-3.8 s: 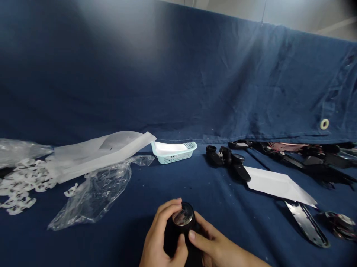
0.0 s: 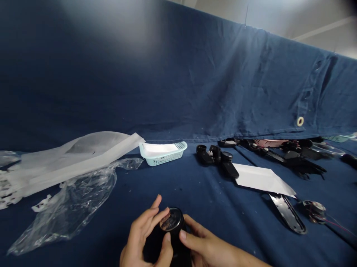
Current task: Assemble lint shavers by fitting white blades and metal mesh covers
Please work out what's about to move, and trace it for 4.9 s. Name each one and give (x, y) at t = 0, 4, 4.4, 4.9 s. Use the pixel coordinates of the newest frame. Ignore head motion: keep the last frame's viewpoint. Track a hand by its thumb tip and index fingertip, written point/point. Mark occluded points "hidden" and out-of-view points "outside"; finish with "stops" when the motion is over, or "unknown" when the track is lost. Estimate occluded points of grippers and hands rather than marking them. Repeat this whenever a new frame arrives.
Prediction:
right hand: (180, 239)/(172, 225) (181, 240)/(169, 220) (180, 232)/(168, 221) (181, 237)/(168, 223)

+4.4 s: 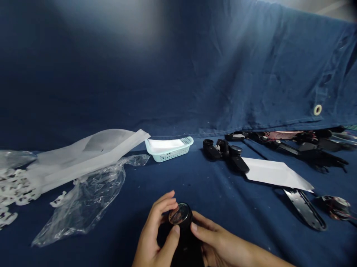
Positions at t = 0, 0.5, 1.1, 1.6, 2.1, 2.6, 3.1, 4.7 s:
left hand: (172, 220)/(173, 204) (173, 226)/(172, 202) (173, 228)/(171, 203) (171, 227)/(171, 202) (175, 235)/(172, 208) (176, 241)/(174, 208) (178, 234)/(172, 205) (172, 226)/(170, 200)
right hand: (191, 228)/(178, 216) (193, 233)/(178, 218) (191, 238)/(177, 218) (192, 241)/(176, 218) (191, 245)/(177, 217) (191, 244)/(177, 217) (191, 244)/(178, 217) (192, 231)/(179, 214)

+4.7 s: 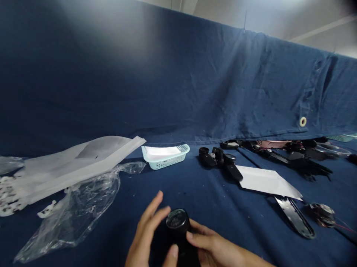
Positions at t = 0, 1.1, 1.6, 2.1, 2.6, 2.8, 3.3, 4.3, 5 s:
black lint shaver with metal mesh cover: (182, 240) (184, 244) (180, 246) (180, 249) (179, 249) (179, 249) (179, 251) (182, 253) (186, 254)
left hand: (167, 237)/(166, 209) (171, 239)/(174, 211) (168, 240)/(171, 211) (166, 239)/(170, 212) (166, 237)/(168, 210) (166, 240)/(168, 210) (165, 249)/(172, 214) (170, 249)/(170, 209) (175, 235)/(175, 207)
right hand: (187, 242)/(175, 224) (191, 243)/(175, 220) (189, 245)/(173, 223) (189, 250)/(172, 223) (189, 252)/(173, 221) (188, 253)/(173, 220) (190, 250)/(175, 222) (189, 248)/(174, 225) (190, 241)/(175, 228)

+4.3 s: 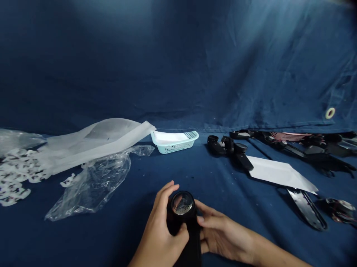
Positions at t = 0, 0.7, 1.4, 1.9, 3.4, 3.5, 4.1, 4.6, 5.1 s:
black lint shaver with metal mesh cover: (190, 227) (193, 228) (195, 204) (182, 198) (188, 219) (189, 220) (198, 227) stops
left hand: (178, 222)/(178, 188) (183, 211)/(182, 187) (179, 197)/(175, 187) (169, 187)/(180, 191) (177, 198)/(206, 226) (181, 200)/(207, 231) (190, 214)/(201, 211) stops
right hand: (197, 224)/(182, 203) (198, 217)/(183, 205) (204, 190)/(185, 210) (198, 202)/(195, 183) (206, 202)/(202, 179) (205, 199)/(201, 179) (203, 206)/(197, 198) stops

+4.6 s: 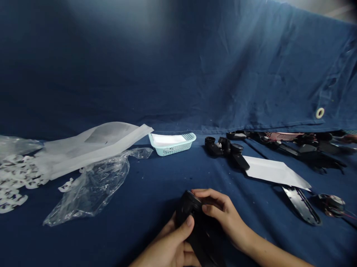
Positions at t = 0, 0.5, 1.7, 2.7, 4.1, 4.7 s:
black lint shaver with metal mesh cover: (199, 227) (199, 227) (199, 227) (199, 227) (184, 227) (183, 217)
left hand: (193, 215)/(201, 209) (191, 214)/(200, 209) (193, 214)/(199, 206) (190, 215)/(200, 210) (179, 201)/(200, 237) (191, 213)/(183, 190)
right hand: (201, 207)/(197, 198) (201, 207)/(197, 198) (202, 207)/(197, 197) (200, 212)/(195, 199) (199, 212)/(197, 196) (200, 214)/(196, 192)

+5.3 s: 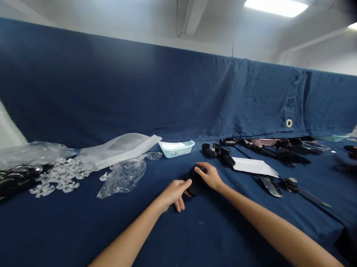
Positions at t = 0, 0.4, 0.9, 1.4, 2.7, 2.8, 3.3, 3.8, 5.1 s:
black lint shaver with metal mesh cover: (195, 182) (190, 179) (189, 187) (189, 191) (199, 203) (198, 200) (194, 180) stops
left hand: (192, 185)/(191, 185) (169, 183)/(167, 178) (175, 189)/(175, 180) (180, 207)/(183, 182) (186, 215)/(187, 198) (186, 209)/(185, 194) (187, 183)/(185, 172) (188, 188)/(185, 173) (185, 190)/(183, 175)
right hand: (195, 167)/(195, 163) (181, 173)/(179, 166) (191, 200)/(185, 172) (192, 202)/(188, 181) (192, 188)/(183, 200) (191, 185)/(180, 194) (199, 183)/(193, 166) (202, 187)/(193, 169) (197, 176)/(191, 170)

